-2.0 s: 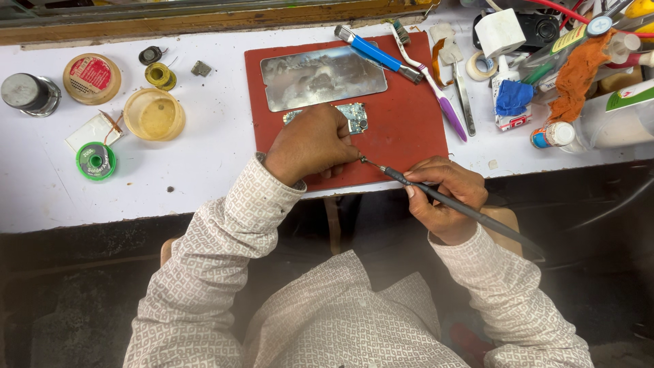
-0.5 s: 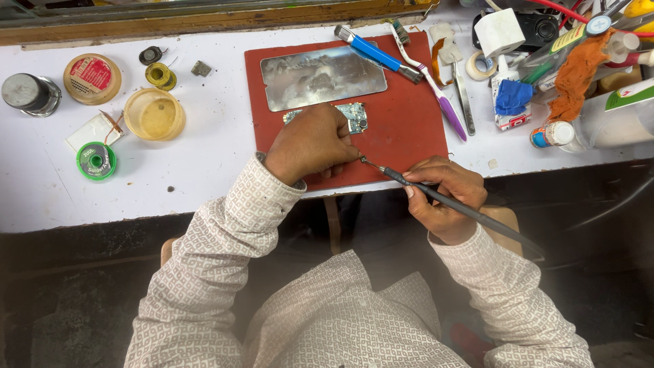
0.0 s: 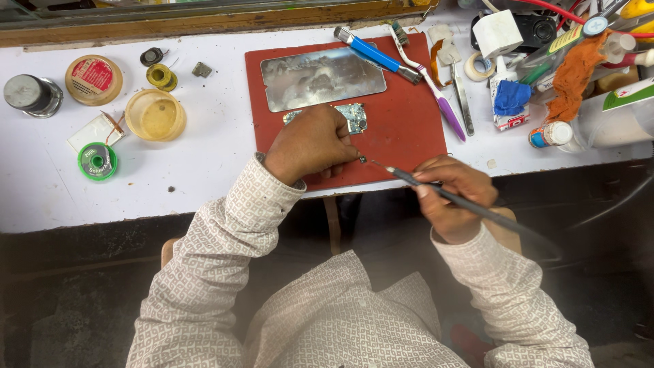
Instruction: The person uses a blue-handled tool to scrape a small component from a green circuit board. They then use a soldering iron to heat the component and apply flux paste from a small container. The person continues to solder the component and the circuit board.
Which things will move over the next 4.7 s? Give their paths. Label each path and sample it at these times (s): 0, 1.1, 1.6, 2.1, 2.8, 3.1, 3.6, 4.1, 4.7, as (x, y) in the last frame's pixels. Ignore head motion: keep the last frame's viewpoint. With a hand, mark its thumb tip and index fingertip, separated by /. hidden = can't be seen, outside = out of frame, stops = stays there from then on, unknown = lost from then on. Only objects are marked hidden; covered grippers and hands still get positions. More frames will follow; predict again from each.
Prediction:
black soldering iron: (446, 195) (239, 144) (248, 138) (275, 136) (297, 135) (291, 134) (297, 140) (289, 136) (275, 127)
small blue and orange paste jar: (547, 136) (547, 136) (545, 127) (500, 141) (326, 160) (326, 154) (333, 164) (329, 163) (318, 150)
small white jar lid: (561, 133) (561, 133) (552, 126) (517, 140) (336, 168) (336, 157) (339, 170) (335, 170) (500, 138)
left hand: (351, 153)/(338, 158) (255, 159)/(270, 160) (283, 137)/(286, 153) (314, 147)/(320, 142) (323, 147)/(335, 146) (319, 144)/(331, 143) (323, 149)/(334, 151) (318, 146)/(329, 150) (301, 133)/(332, 123)
right hand: (420, 180)/(424, 173) (351, 275)/(351, 256) (529, 130)/(557, 110) (499, 150)/(518, 132) (330, 177)/(338, 152) (331, 182)/(350, 145) (342, 174)/(333, 172) (332, 179)/(337, 156) (484, 143)/(506, 145)

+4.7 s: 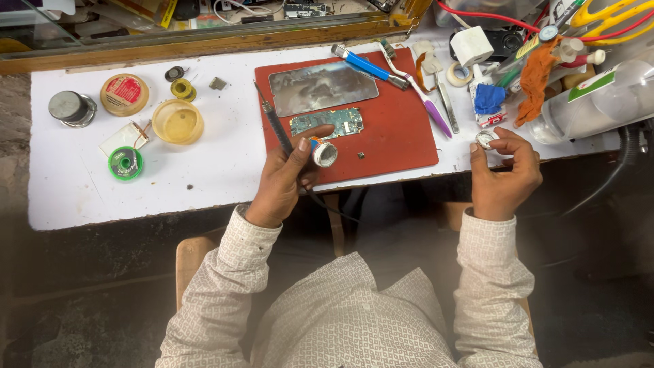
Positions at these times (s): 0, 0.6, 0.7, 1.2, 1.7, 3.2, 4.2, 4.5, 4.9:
black soldering iron: (281, 134) (276, 138) (275, 140) (267, 142) (268, 141) (274, 134) stops
left hand: (305, 138)/(332, 131) (301, 139)/(327, 129) (299, 138)/(325, 129) (291, 144)/(314, 139) (291, 142)/(313, 139) (298, 140)/(322, 137) stops
right hand: (473, 147)/(493, 147) (475, 143)/(492, 138) (479, 142)/(495, 140) (491, 159)/(502, 161) (390, 101)/(387, 91) (382, 82)/(388, 80) (392, 71)/(394, 71) (390, 82)/(390, 76) (388, 84)/(390, 79)

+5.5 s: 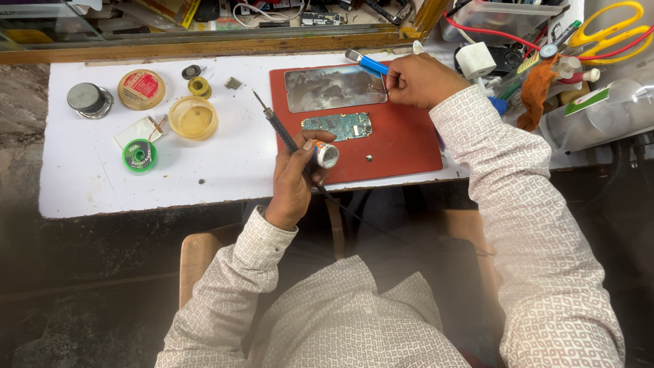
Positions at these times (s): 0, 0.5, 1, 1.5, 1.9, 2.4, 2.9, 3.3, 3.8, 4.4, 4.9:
black soldering iron: (285, 135) (286, 135) (286, 135) (286, 135) (287, 134) (285, 135) (287, 135) (287, 135) (289, 126) (291, 126) (297, 129)
blue-handled metal tool: (380, 70) (380, 70) (380, 70) (380, 70) (390, 66) (417, 58) (420, 64) (423, 69) (426, 74) stops
thin metal blade: (384, 86) (381, 84) (386, 83) hidden hidden hidden (380, 78) (385, 77) (379, 83) (376, 88) (381, 140)
left hand: (308, 142)/(331, 140) (309, 142)/(332, 141) (309, 143)/(331, 141) (309, 142)/(332, 141) (309, 142)/(333, 141) (308, 143)/(331, 141) (310, 143)/(333, 140) (310, 142)/(332, 138) (307, 136)/(311, 114) (308, 137)/(316, 116) (315, 132)/(332, 146)
right hand: (394, 96)/(396, 90) (396, 88)/(402, 86) (394, 87)/(398, 86) (384, 80)/(390, 85) (401, 75)/(410, 69) (391, 82)/(401, 82) (384, 82)/(389, 85) (386, 77)/(395, 79) (387, 85)/(386, 80) (382, 90)/(381, 86) (391, 143)/(389, 139)

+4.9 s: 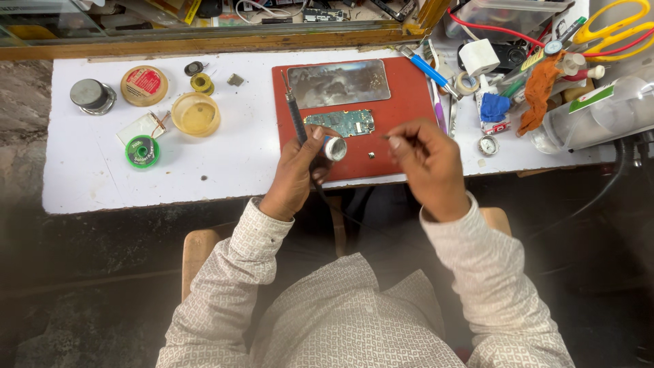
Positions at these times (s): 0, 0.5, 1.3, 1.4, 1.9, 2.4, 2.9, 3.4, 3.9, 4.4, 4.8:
thin metal blade: (383, 137) (347, 153) (375, 147) (379, 151) (385, 161) (377, 161) stops
right hand: (393, 140)/(391, 136) (356, 156)/(355, 147) (390, 153)/(387, 144) (393, 156)/(390, 148) (391, 166)/(395, 160) (383, 168)/(385, 163) stops

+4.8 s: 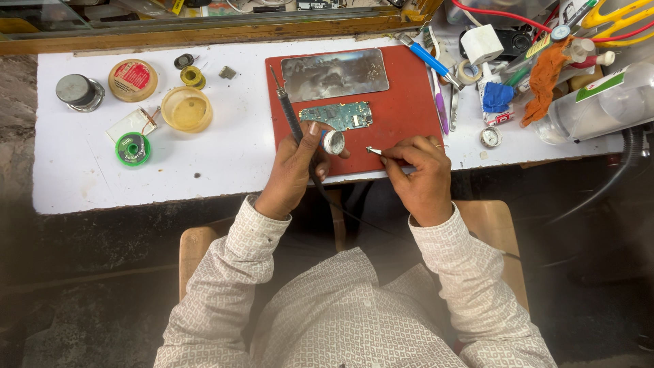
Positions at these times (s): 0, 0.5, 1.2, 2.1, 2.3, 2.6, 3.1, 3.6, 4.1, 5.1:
thin metal blade: (377, 151) (377, 152) (377, 151) (390, 158) (381, 155) (377, 153) (377, 151) (376, 153) (382, 150) hidden
right hand: (386, 157)/(386, 152) (388, 158)/(386, 152) (389, 156)/(387, 151) (397, 156)/(398, 148) (392, 156)/(393, 152) (387, 156)/(387, 153) (389, 160)/(384, 154) (391, 160)/(386, 154) (395, 149)/(389, 144) (392, 131)/(395, 120)

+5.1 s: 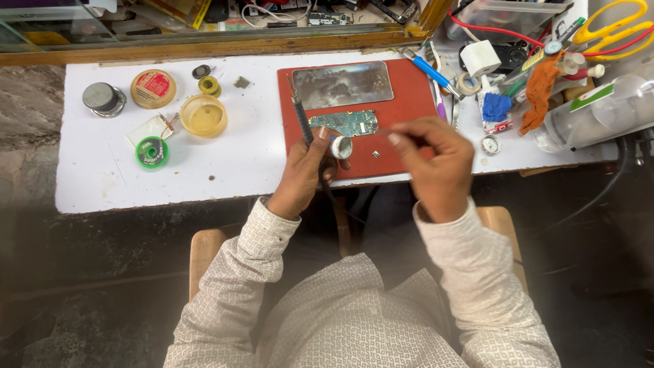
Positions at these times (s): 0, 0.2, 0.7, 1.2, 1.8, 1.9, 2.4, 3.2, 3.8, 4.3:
black soldering iron: (307, 130) (306, 128) (306, 128) (288, 152) (287, 148) (286, 143) (288, 138) (287, 140) (294, 145) (310, 164)
small blue and orange paste jar: (340, 146) (341, 147) (340, 147) (325, 160) (323, 153) (323, 150) (325, 151) (488, 120) (392, 183) (351, 171)
left hand: (323, 129)/(344, 149) (323, 129)/(343, 148) (323, 130)/(342, 148) (303, 142)/(326, 149) (297, 135)/(324, 138) (297, 133)/(325, 139) (300, 133)/(327, 137) (308, 132)/(325, 135) (324, 141)/(332, 145) (338, 162)/(349, 150)
right hand: (396, 139)/(399, 128) (441, 101)/(445, 93) (412, 60)/(412, 58) (279, 81)/(277, 76) (247, 81)/(250, 83) (270, 74)/(270, 76) (327, 177)/(318, 135) (487, 131)/(505, 107) (401, 194)/(406, 169) (348, 186)/(360, 154)

